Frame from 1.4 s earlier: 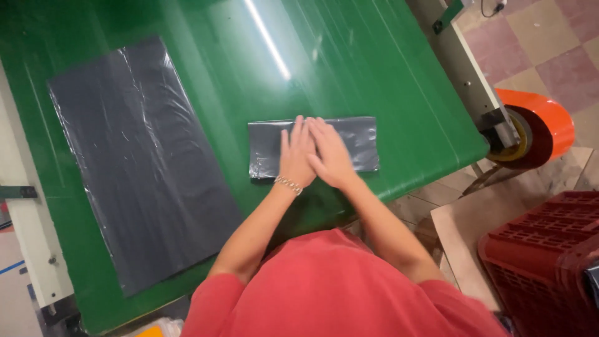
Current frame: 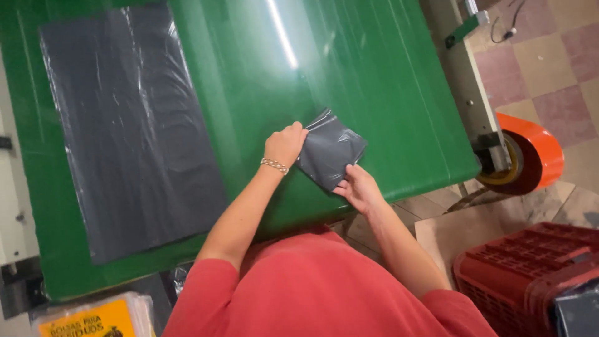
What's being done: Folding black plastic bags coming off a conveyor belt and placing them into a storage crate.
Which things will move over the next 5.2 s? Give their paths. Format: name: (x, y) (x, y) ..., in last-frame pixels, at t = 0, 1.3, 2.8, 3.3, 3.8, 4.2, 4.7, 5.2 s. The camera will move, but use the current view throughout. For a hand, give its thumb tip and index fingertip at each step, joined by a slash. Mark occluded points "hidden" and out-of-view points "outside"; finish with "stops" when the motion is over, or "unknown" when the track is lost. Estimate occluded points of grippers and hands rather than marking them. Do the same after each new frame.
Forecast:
black plastic bag: (131, 131) (107, 156) (163, 117) (155, 119) (135, 140) (146, 149) (150, 153) (159, 155)
left hand: (308, 132)/(296, 136) (208, 218)/(189, 204) (95, 107)/(86, 105) (154, 116)/(146, 106) (55, 134)/(95, 124) (89, 153)/(72, 142) (151, 165)/(118, 137) (133, 204)/(129, 204)
right hand: (346, 166)/(345, 167) (194, 198)/(186, 198) (191, 72)/(202, 68) (186, 68)/(189, 55) (188, 145)/(176, 144) (199, 158)/(190, 157) (161, 157)/(162, 118) (158, 210)/(131, 186)

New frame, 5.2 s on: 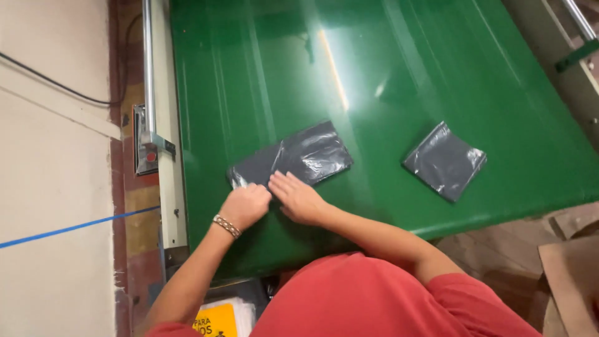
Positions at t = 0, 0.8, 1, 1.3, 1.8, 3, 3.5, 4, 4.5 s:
black plastic bag: (292, 159) (316, 162) (314, 162) (392, 160) (454, 154) (542, 228) outside outside outside
left hand: (265, 202)/(263, 202) (292, 152)/(284, 155) (295, 152)/(285, 150) (369, 157)/(356, 154) (432, 134)/(419, 135) (515, 207)/(538, 204) outside outside outside
right hand: (284, 210)/(268, 185) (331, 167)/(321, 172) (344, 184)/(339, 179) (384, 187)/(398, 165) (466, 163)/(492, 144) (541, 231)/(566, 197) outside outside outside

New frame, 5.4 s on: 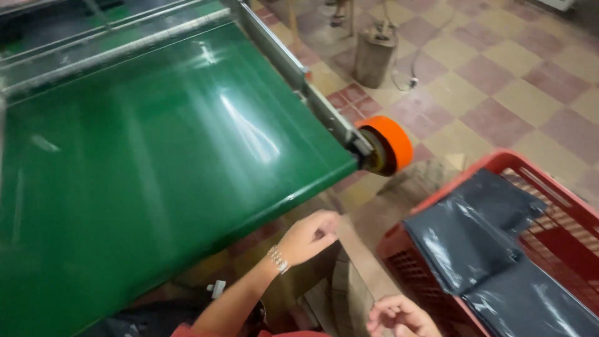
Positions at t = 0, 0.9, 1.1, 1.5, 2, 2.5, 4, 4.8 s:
black plastic bag: hidden outside outside outside outside outside (76, 199) outside
left hand: (334, 237)/(339, 219) (129, 302)/(131, 286) (124, 305)/(125, 287) (120, 275)/(111, 258) (152, 257)/(128, 245) (127, 255)/(128, 244) (60, 197)/(53, 195) (45, 246)/(37, 244)
right hand: (398, 329)/(378, 308) (157, 260)/(156, 255) (145, 246)/(145, 238) (147, 215)/(151, 207) (136, 223)/(139, 223) (138, 234)/(112, 219) (127, 165)/(132, 160) (141, 205)/(148, 188)

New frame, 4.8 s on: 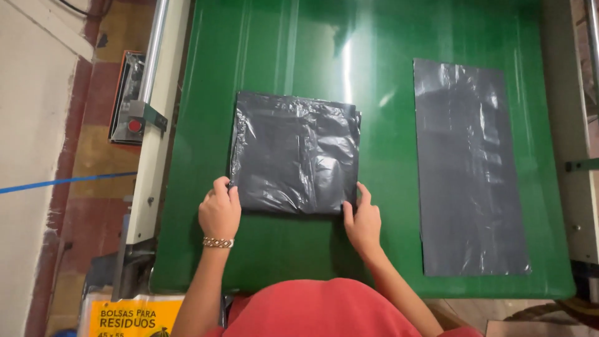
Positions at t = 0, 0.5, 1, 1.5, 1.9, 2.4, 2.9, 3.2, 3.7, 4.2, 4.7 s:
black plastic bag: (295, 154) (294, 159) (296, 162) (286, 186) (289, 196) (292, 194) (293, 198) (310, 218) (313, 209) (298, 210) (298, 210)
black plastic bag: (468, 168) (468, 168) (468, 168) (468, 168) (468, 168) (468, 168) (468, 168) (468, 168) (468, 168) (452, 172) (471, 169)
left hand: (233, 189)/(226, 182) (268, 178)/(258, 163) (307, 172)/(302, 165) (206, 152)/(242, 149) (235, 171)/(219, 154) (295, 190)/(281, 158) (250, 217)/(247, 211) (289, 245)/(281, 240) (289, 196)/(279, 192) (437, 275)/(445, 252) (429, 258)/(439, 251)
right hand: (345, 204)/(359, 185) (350, 167)/(366, 149) (333, 124)/(340, 111) (337, 207)/(332, 203) (334, 220)/(334, 212) (282, 199)/(297, 164) (293, 213)/(297, 184) (280, 254)/(272, 242) (337, 231)/(329, 221) (494, 246)/(531, 254) (560, 254)/(583, 234)

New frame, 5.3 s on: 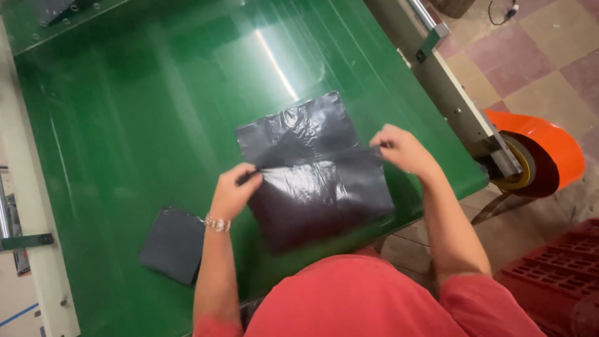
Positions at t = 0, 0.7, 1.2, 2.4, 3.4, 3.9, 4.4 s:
black plastic bag: (314, 173) (312, 167) (307, 162) (313, 192) (336, 197) (313, 227) (162, 248)
left hand: (260, 178)/(256, 172) (252, 134)/(245, 136) (268, 150)/(288, 151) (288, 228)/(285, 228) (311, 189)/(299, 194) (304, 230)/(292, 223) (155, 233)/(142, 232)
right hand: (378, 151)/(374, 148) (324, 114)/(329, 90) (319, 114)/(317, 101) (324, 228)/(309, 211) (352, 207)/(351, 210) (329, 226)/(337, 201) (193, 243)/(198, 228)

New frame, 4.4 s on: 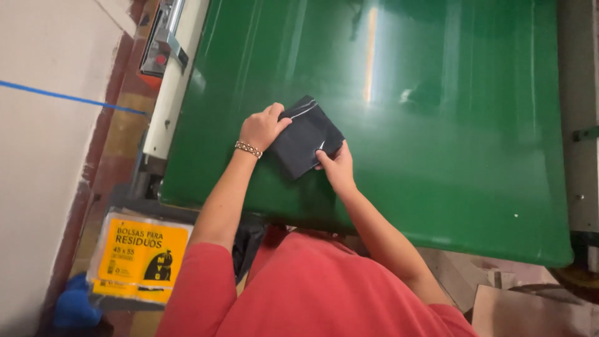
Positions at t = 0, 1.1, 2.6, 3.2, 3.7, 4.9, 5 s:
black plastic bag: (304, 137) (371, 205) outside outside outside hidden hidden
left hand: (290, 121)/(279, 113) (352, 183)/(358, 170) outside outside (427, 274)/(425, 263) (313, 203)/(305, 173) (315, 191)/(305, 168)
right hand: (318, 150)/(329, 142) (358, 185)/(370, 160) outside outside (537, 332)/(555, 302) (334, 171)/(334, 160) (330, 169)/(332, 156)

